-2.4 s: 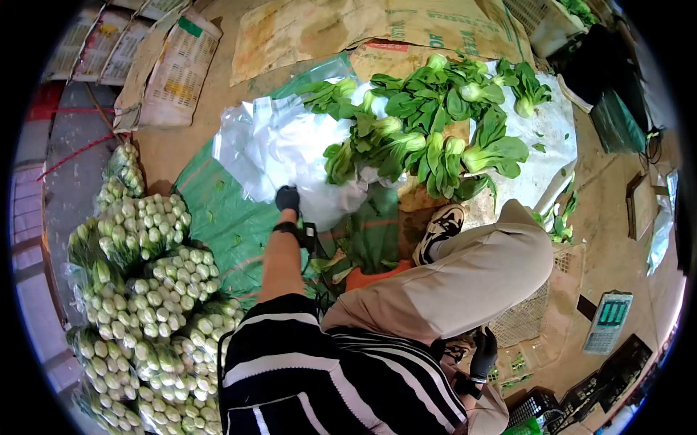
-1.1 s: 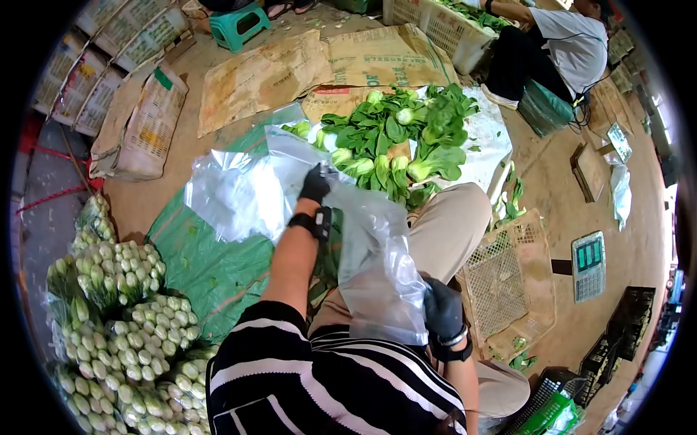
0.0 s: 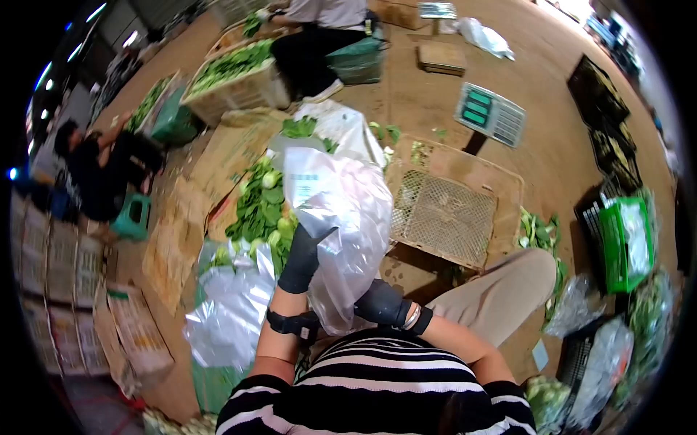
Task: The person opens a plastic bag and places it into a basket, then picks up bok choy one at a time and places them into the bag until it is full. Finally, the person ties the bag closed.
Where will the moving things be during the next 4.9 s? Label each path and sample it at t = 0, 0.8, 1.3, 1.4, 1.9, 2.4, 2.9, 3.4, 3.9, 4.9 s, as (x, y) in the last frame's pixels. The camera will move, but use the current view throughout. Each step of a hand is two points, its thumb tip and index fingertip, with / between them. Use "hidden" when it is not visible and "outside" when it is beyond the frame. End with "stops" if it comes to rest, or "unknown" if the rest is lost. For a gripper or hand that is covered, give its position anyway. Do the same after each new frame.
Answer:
clear plastic bag: (343, 223) (447, 193) (479, 178) (489, 193) (472, 203) (444, 191) (452, 205) (450, 213) (452, 217) (461, 187)
left hand: (325, 234)/(327, 217) (413, 172)/(414, 170) (435, 124)/(436, 106) (461, 176)/(463, 163) (439, 203)/(444, 196) (397, 199)/(401, 191) (383, 172)/(392, 172) (410, 186)/(415, 174) (433, 185)/(436, 189) (354, 148)/(359, 148)
right hand: (356, 303)/(357, 297) (493, 232)/(483, 230) (522, 187)/(514, 187) (504, 195)/(497, 194) (460, 214)/(459, 200) (491, 195)/(488, 185) (509, 191)/(500, 188) (494, 193)/(484, 194) (479, 223)/(483, 201) (540, 198)/(544, 197)

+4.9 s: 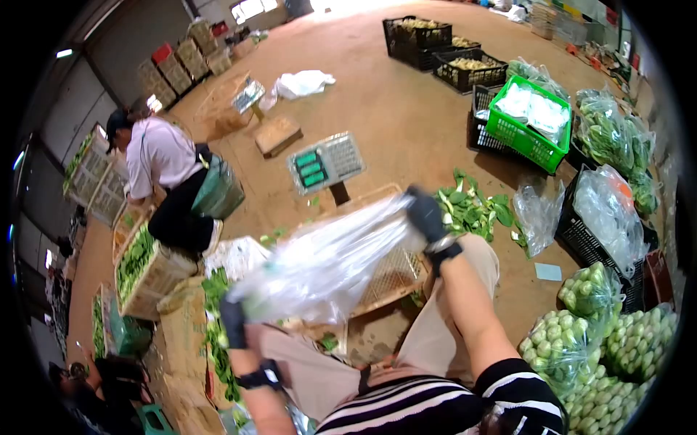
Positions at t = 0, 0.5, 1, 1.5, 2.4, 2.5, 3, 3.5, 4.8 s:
clear plastic bag: (325, 261) (305, 260) (343, 274) (363, 256) (359, 262) (365, 264) (337, 274) (347, 240) (379, 255)
left hand: (236, 294)/(241, 290) (254, 273)/(245, 268) (260, 278)/(257, 281) (306, 284)/(303, 244) (346, 278)/(334, 256) (353, 276)/(344, 257) (261, 274)/(252, 266) (282, 266)/(270, 255) (336, 308)/(339, 296)
right hand: (394, 205)/(400, 199) (344, 281)/(333, 229) (376, 228)/(371, 232) (397, 231)/(386, 241) (360, 260)/(346, 256) (374, 251)/(367, 271) (409, 272)/(412, 252) (424, 204)/(425, 204) (370, 215)/(369, 209)

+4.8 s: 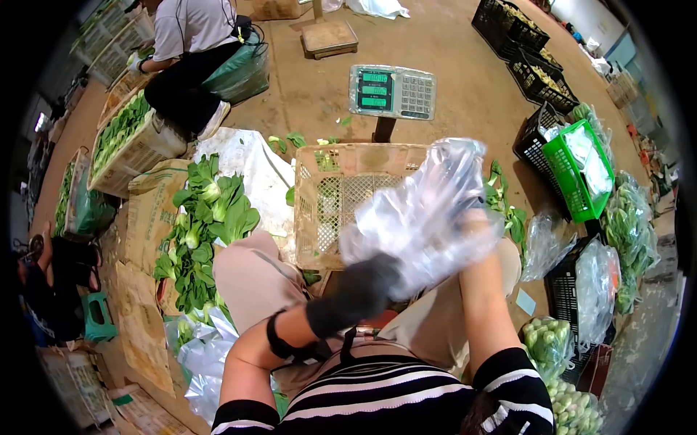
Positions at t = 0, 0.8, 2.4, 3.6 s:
clear plastic bag: (423, 223) (373, 213) (380, 224) (385, 193)
left hand: (377, 278)/(386, 265) (295, 176)/(276, 148) (340, 217)/(337, 202) (179, 279)/(183, 276)
right hand: (428, 173)/(427, 166) (406, 208)/(409, 202) (396, 202)/(403, 195) (286, 305)/(283, 296)

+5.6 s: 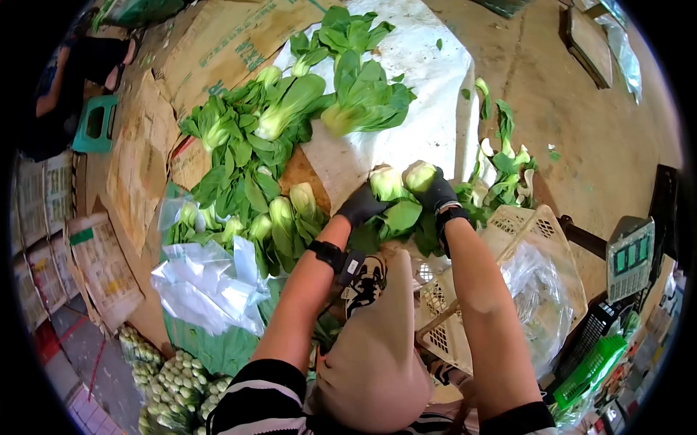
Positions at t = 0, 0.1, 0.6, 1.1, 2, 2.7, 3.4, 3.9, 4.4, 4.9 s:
bok choy: (423, 196) (423, 197) (434, 208) (437, 202) (415, 199) (402, 208) (546, 378) (511, 356) (505, 325) (503, 326)
bok choy: (392, 201) (389, 201) (389, 201) (387, 201) (387, 203) (378, 207) (531, 340) (522, 336) (512, 311) (511, 315)
large bok choy: (365, 105) (365, 105) (358, 107) (345, 216) (350, 210) (356, 206) (525, 375) (537, 327) (522, 304) (522, 307)
left hand: (383, 199)/(377, 187) (359, 175)/(354, 174) (322, 101)/(330, 99) (352, 197)/(345, 178) (349, 193)/(349, 182) (351, 206)/(362, 206) unknown
right hand: (410, 193)/(425, 164) (416, 189)/(439, 165) (420, 179)/(426, 149) (378, 235)/(379, 223) (391, 189)/(436, 155) (390, 202)/(437, 167) (556, 396)/(593, 322) (528, 358)/(527, 348) (519, 332)/(514, 327) (528, 343)/(526, 340)

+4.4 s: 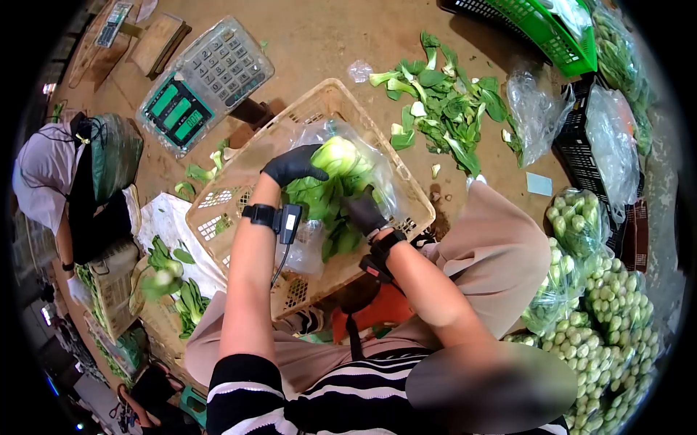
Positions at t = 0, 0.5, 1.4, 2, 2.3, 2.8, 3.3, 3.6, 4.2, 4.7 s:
clear plastic bag: (354, 196) (354, 196) (336, 195) (326, 194) (293, 228) (268, 225) stops
large bok choy: (321, 179) (327, 178) (306, 167) (306, 167) (306, 167) (306, 167) (306, 167) (306, 167) hidden hidden
bok choy: hidden hidden hidden hidden hidden hidden (233, 333) (233, 319) (224, 301) (220, 318)
bok choy: hidden hidden hidden hidden hidden hidden hidden hidden (247, 310) (228, 318)
left hand: (326, 177)/(337, 149) (325, 188)/(318, 152) (317, 138)/(315, 134) (299, 242)/(298, 215) (259, 288)/(252, 257) (240, 389)/(240, 386) (212, 315)/(199, 319) (219, 319)/(216, 320) (237, 307)/(230, 317) (218, 322)/(217, 311)
right hand: (341, 196)/(354, 189) (367, 177)/(368, 177) (342, 146)/(347, 143) (346, 135)/(347, 139) (334, 163)/(336, 168) (273, 304)/(256, 266) (272, 336)/(270, 327) (208, 321)/(209, 313) (204, 300)/(213, 294) (204, 322)/(210, 311)

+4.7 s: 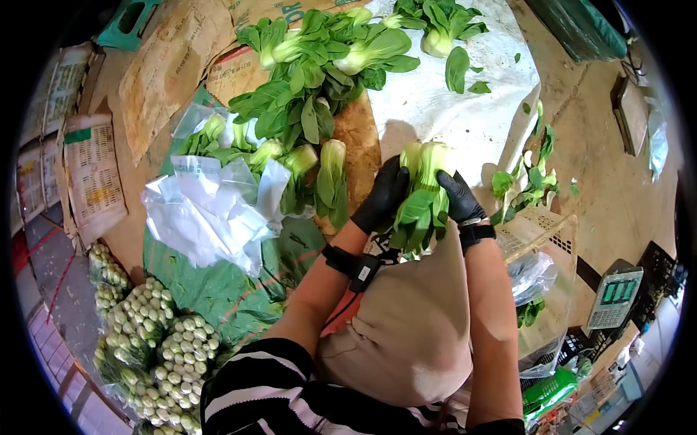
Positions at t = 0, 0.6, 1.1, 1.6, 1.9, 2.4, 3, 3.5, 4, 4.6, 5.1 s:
bok choy: (428, 194) (561, 287) (535, 415) (526, 344) (520, 306) (508, 264) (527, 271) (550, 288) hidden hidden hidden
bok choy: (407, 185) (538, 250) (533, 399) (514, 335) (507, 305) (490, 267) (512, 286) (512, 286) hidden hidden hidden
bok choy: (332, 179) (362, 173) (524, 416) (504, 346) (498, 319) (479, 279) (499, 302) (499, 302) hidden hidden hidden
bok choy: hidden hidden hidden hidden (464, 145) (464, 145) (464, 145) (442, 126) (482, 182) (506, 242) (466, 199)
leafy bok choy: (444, 27) (444, 27) (444, 27) (444, 27) (444, 27) (444, 27) (444, 27) (444, 27) (444, 27) (491, 82) (452, 146)
left hand: (401, 163)/(411, 153) (372, 163)/(375, 141) (540, 406)/(560, 383) (511, 334)/(519, 327) (501, 312)/(511, 305) (484, 267)/(477, 268) (518, 385)/(526, 363) (437, 99)/(401, 100) (481, 125)/(490, 130) (453, 107)/(454, 77) (362, 63)/(360, 37)
right hand: (438, 172)/(425, 154) (572, 301)/(582, 244) (545, 429)/(573, 390) (549, 339)/(545, 319) (534, 297)/(531, 275) (511, 260)/(533, 244) (500, 281)/(528, 261) (527, 313)/(530, 304) (509, 156)/(519, 150) (526, 230)/(531, 198) (464, 190)/(478, 153)

